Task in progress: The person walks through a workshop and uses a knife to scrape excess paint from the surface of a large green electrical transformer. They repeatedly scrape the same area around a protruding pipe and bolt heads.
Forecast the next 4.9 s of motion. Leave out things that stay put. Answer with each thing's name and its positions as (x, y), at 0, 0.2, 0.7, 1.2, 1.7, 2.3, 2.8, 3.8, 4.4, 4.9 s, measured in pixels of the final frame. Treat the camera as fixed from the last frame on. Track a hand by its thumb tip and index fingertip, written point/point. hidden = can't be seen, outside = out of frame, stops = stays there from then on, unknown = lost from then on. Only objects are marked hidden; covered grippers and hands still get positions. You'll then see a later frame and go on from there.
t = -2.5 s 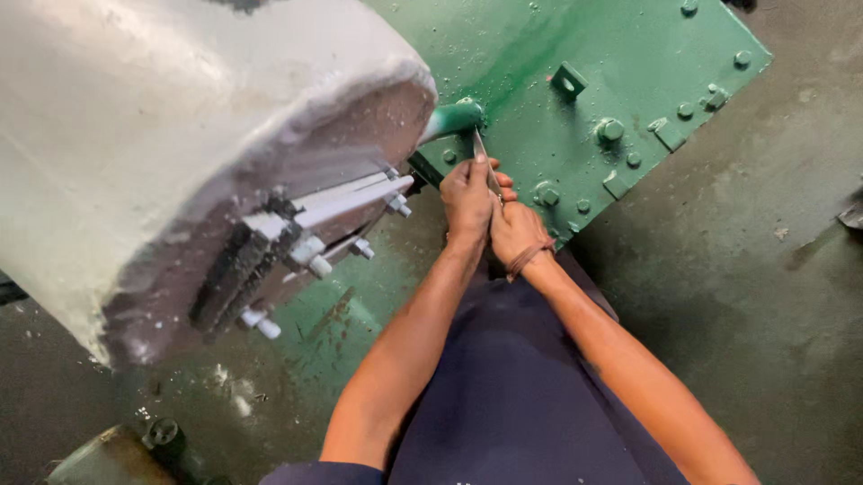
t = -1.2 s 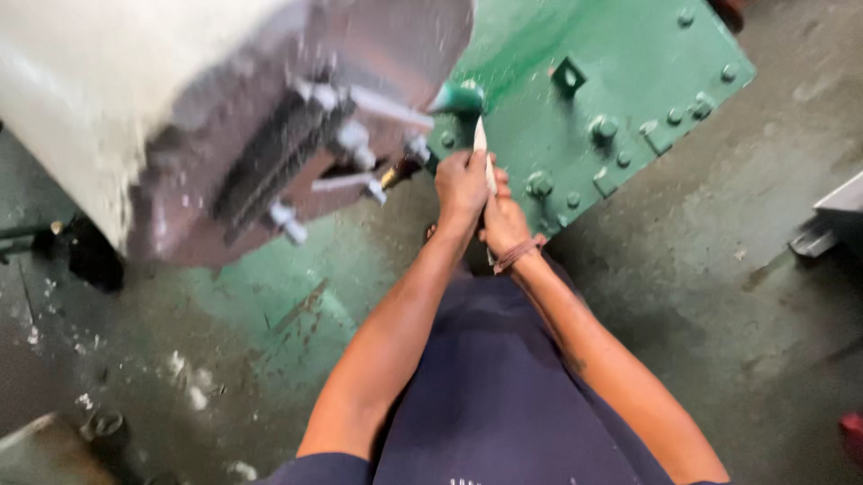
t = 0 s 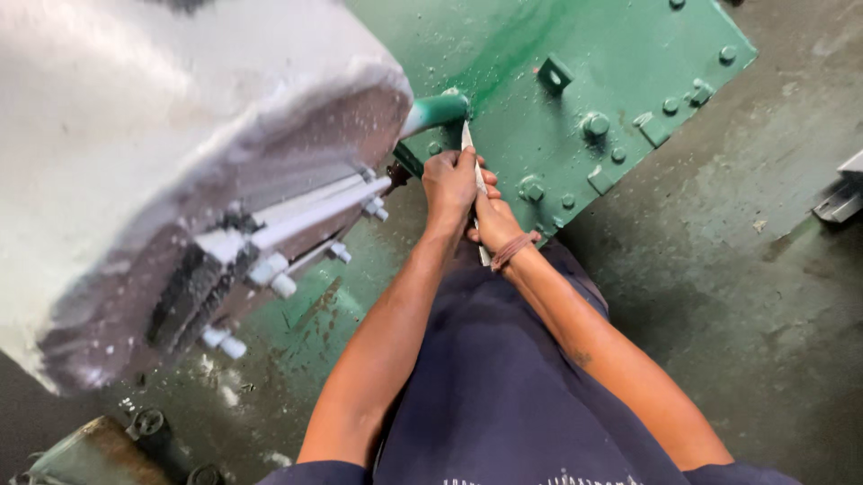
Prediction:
steel knife with dark handle: (479, 182) (477, 181) (467, 180) (520, 199) (538, 202) (494, 184) hidden hidden hidden (519, 157)
left hand: (471, 147)/(483, 163) (469, 146)/(481, 162) (462, 146)/(474, 161) (464, 179)/(464, 184) (479, 183)/(470, 178) (499, 159)/(512, 175) (498, 178)/(496, 168) (516, 168)/(499, 147) (506, 154)/(519, 163) (518, 146)/(537, 164)
right hand: (479, 179)/(457, 202) (479, 180)/(457, 199) (476, 186)/(451, 206) (527, 230)/(547, 231) (543, 224)/(529, 241) (491, 181)/(479, 182) (491, 179)/(477, 174) (516, 185)/(519, 191) (517, 189)/(523, 170) (516, 178)/(515, 179)

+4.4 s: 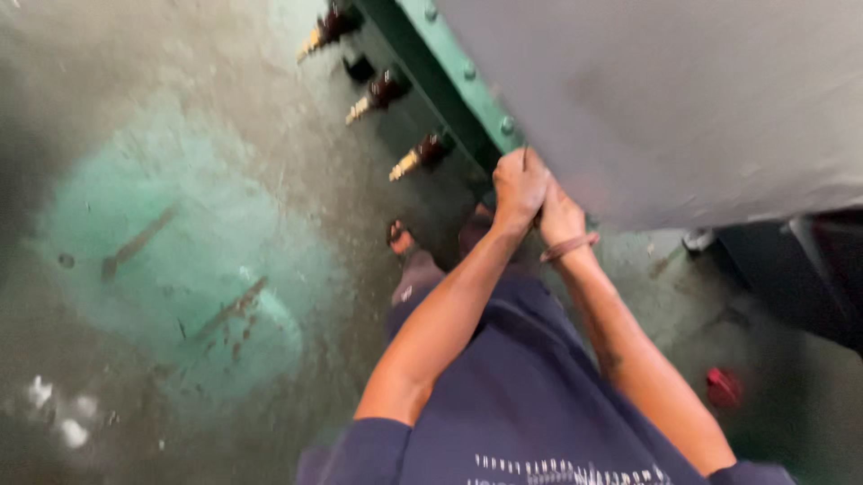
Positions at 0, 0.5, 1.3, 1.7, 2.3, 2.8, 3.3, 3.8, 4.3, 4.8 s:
steel knife with dark handle: hidden (545, 154) hidden hidden hidden (564, 205) (570, 193) (540, 163) (552, 167) (557, 164)
left hand: (534, 149)/(537, 161) (547, 143)/(555, 164) (500, 178)/(498, 167) (511, 189)/(522, 169) (522, 183)/(534, 153) (547, 173)/(550, 135) (531, 186)/(556, 148) (525, 196)/(551, 140) (528, 183)/(552, 130) (534, 178)/(557, 130)
right hand: (542, 183)/(539, 168) (547, 172)/(536, 174) (530, 228)/(532, 234) (518, 189)/(504, 214) (521, 178)/(506, 209) (572, 217)/(547, 236) (585, 202)/(576, 220) (546, 173)/(547, 201) (551, 171)/(551, 199) (553, 170)/(557, 201)

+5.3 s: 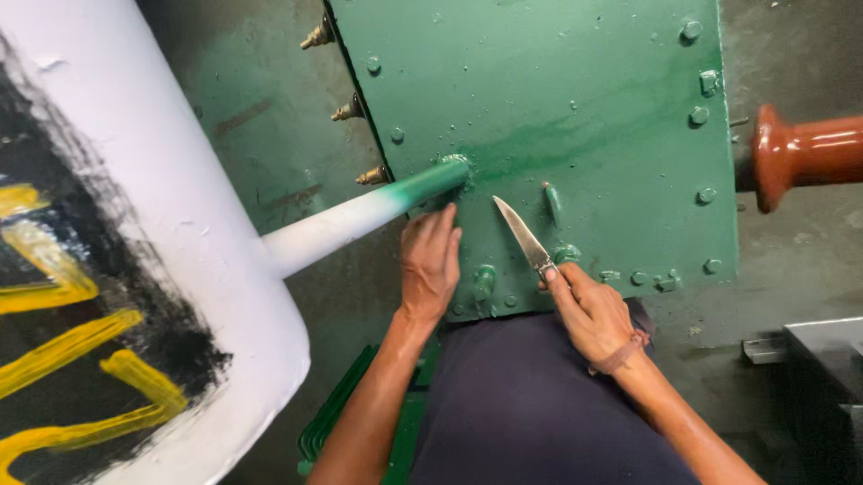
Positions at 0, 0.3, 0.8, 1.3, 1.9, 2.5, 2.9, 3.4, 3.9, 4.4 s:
steel knife with dark handle: (538, 257) (527, 268) (524, 260) (524, 256) (532, 243) (525, 240) (526, 241) (535, 242) (526, 231) (562, 257)
left hand: (456, 233)/(453, 207) (452, 196)/(418, 181) (422, 197)/(393, 178) (388, 210)/(342, 184) (313, 291)/(303, 258) (268, 333)/(238, 290) (213, 348)/(215, 294) (297, 280)/(278, 221) (491, 242)/(507, 187) (446, 235)/(445, 216)
right hand: (552, 276)/(549, 284) (543, 284)/(543, 289) (540, 276)/(542, 279) (539, 271)/(543, 270) (548, 260)/(549, 262) (543, 256)/(546, 257) (543, 257)/(546, 259) (552, 260)/(555, 262) (538, 246)/(540, 244) (584, 273)/(584, 262)

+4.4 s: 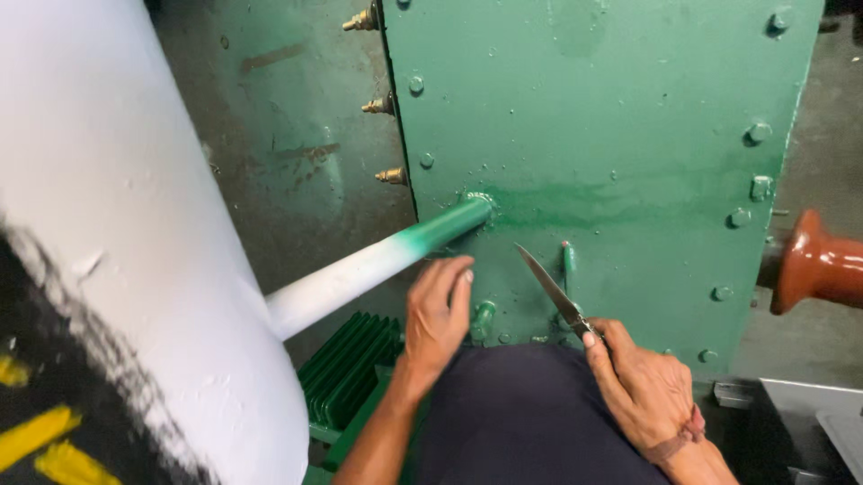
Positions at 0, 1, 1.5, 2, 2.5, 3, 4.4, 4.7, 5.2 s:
steel knife with dark handle: (573, 317) (602, 305) (606, 291) (594, 268) (598, 266) (583, 265) (531, 294) (524, 300) (531, 263)
left hand: (468, 273)/(470, 254) (549, 297)/(536, 233) (533, 256)/(527, 210) (597, 285)/(592, 236) (605, 288)/(599, 234) (604, 307)/(600, 256) (520, 294)/(547, 270) (515, 283)/(551, 266) (524, 271)/(551, 254)
right hand: (591, 340)/(594, 325) (626, 326)/(637, 304) (635, 316)/(640, 295) (616, 293)/(634, 277) (614, 279)/(633, 270) (620, 297)/(639, 292) (541, 311)/(546, 310) (539, 305)/(542, 306) (542, 295)/(549, 297)

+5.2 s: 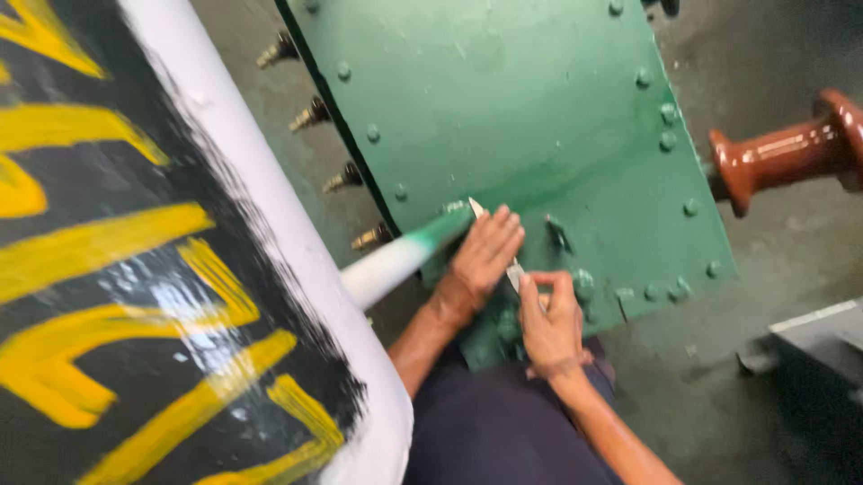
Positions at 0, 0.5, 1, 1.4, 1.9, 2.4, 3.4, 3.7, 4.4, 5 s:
steel knife with dark handle: (512, 268) (529, 304) (521, 296) (522, 289) (532, 284) (529, 290) (514, 300) (509, 302) hidden hidden
left hand: (510, 273)/(526, 247) (514, 285)/(530, 258) (515, 290)/(530, 265) (514, 282)/(525, 253) (517, 291)/(531, 263) (509, 295)/(522, 267) (484, 273)/(496, 251) (485, 268)/(499, 247) (444, 252)/(465, 242) (440, 245)/(461, 237)
right hand: (535, 295)/(542, 298) (541, 307)/(547, 310) (541, 309)/(553, 312) (540, 300)/(556, 298) (553, 301)/(568, 301) (543, 308)/(551, 308) (527, 311)/(554, 317) (493, 316)/(516, 327) (440, 309)/(460, 309) (446, 294)/(470, 290)

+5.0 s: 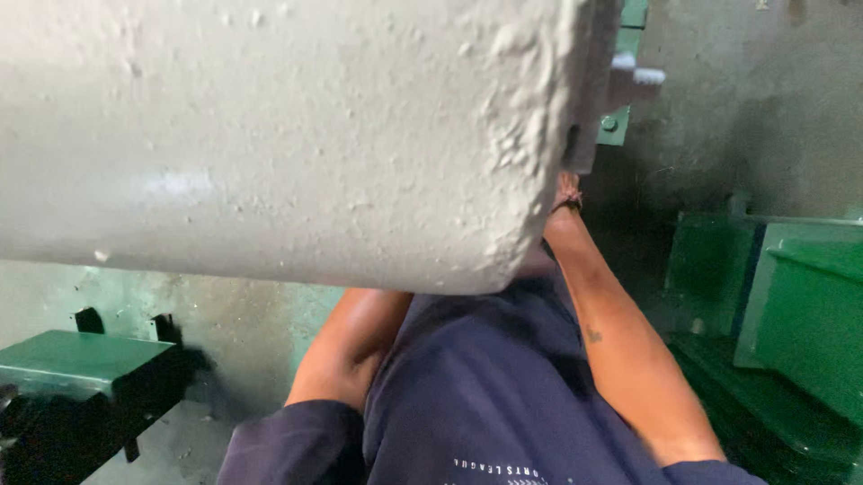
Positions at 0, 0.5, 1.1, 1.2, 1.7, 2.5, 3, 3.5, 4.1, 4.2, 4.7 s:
left hand: (459, 149)/(463, 126) (456, 153)/(461, 130) (480, 142)/(495, 122) (484, 151)/(501, 132) (479, 137)/(494, 117) (476, 146)/(483, 129) (474, 168)/(473, 155) (460, 112)/(454, 101) (470, 91)/(463, 83) (472, 94)/(467, 86) (488, 98)/(479, 98)
right hand: (509, 171)/(520, 150) (498, 190)/(510, 182) (496, 147)/(496, 165) (500, 158)/(498, 176) (480, 165)/(488, 163) (506, 164)/(517, 160) (534, 185)/(530, 191) (454, 153)/(446, 171) (485, 132)/(474, 165) (496, 135)/(478, 170) (507, 135)/(484, 165)

